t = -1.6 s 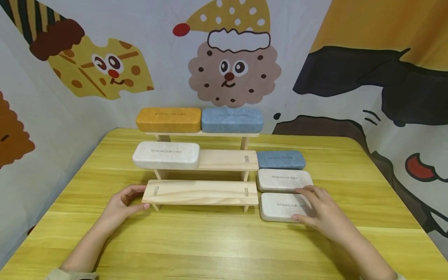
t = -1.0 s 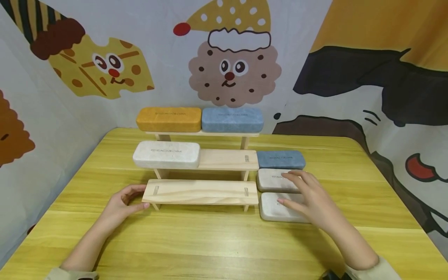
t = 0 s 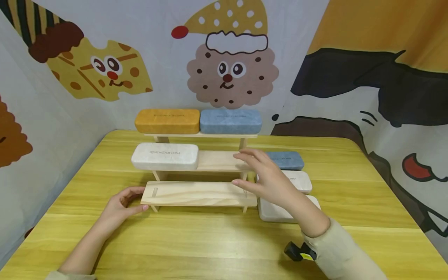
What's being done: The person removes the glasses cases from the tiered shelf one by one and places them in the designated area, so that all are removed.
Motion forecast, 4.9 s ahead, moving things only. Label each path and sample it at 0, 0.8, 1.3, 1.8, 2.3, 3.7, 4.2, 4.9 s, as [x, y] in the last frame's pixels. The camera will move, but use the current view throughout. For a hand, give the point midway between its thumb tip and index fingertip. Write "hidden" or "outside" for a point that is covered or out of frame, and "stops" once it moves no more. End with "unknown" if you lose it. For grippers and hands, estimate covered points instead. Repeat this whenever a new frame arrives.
white glasses case: [165, 156] [165, 156] [165, 156] [165, 156] [164, 156] [163, 157] [166, 159] [182, 164]
right hand: [235, 169] [198, 162] [180, 158] [171, 156] [169, 156] [170, 159] [175, 161] [193, 167]

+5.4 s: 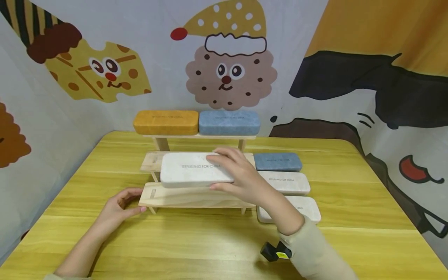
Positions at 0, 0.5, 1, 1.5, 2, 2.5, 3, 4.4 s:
white glasses case: [198, 169] [215, 173] [230, 176] [248, 175] [266, 178] [283, 178] [295, 172] [322, 158]
right hand: [209, 173] [226, 177] [241, 179] [258, 177] [277, 179] [295, 179] [306, 174] [334, 160]

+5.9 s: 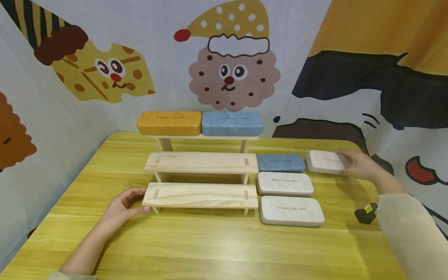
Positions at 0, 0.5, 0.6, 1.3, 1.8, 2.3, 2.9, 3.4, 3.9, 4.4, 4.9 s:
right hand: [341, 162] [338, 164] [336, 165] [336, 165] [333, 160] [328, 144] [316, 129] [292, 124] [266, 123] [245, 122] [237, 120]

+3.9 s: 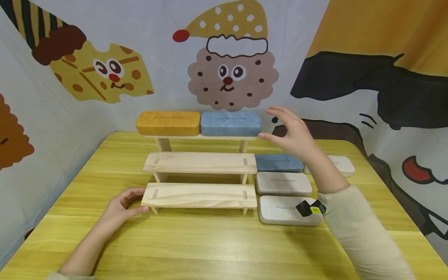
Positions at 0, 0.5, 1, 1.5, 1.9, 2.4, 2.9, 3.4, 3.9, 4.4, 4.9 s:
light blue glasses case: [231, 124] [231, 124] [231, 124] [231, 124] [230, 123] [231, 123] [237, 123] [247, 124] [264, 128] [282, 135] [296, 144]
right hand: [265, 123] [244, 122] [235, 120] [234, 122] [234, 123] [233, 123] [240, 122] [251, 125] [271, 129] [289, 136] [305, 146]

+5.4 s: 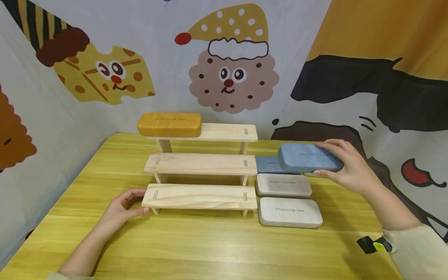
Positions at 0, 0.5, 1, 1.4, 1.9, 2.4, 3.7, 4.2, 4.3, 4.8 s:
light blue glasses case: [311, 158] [322, 166] [330, 172] [336, 178] [340, 182] [340, 184] stops
right hand: [319, 159] [329, 168] [336, 174] [342, 179] [348, 183] [346, 185] [344, 188] [345, 184] [346, 180] [341, 166]

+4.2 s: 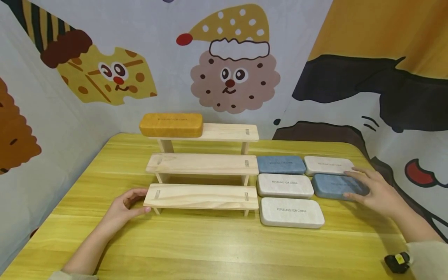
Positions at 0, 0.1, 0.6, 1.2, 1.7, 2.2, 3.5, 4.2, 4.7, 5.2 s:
right hand: [347, 184] [348, 181] [343, 167] [318, 156] [288, 147] [257, 142] [200, 124] [186, 122] [179, 120] [178, 123]

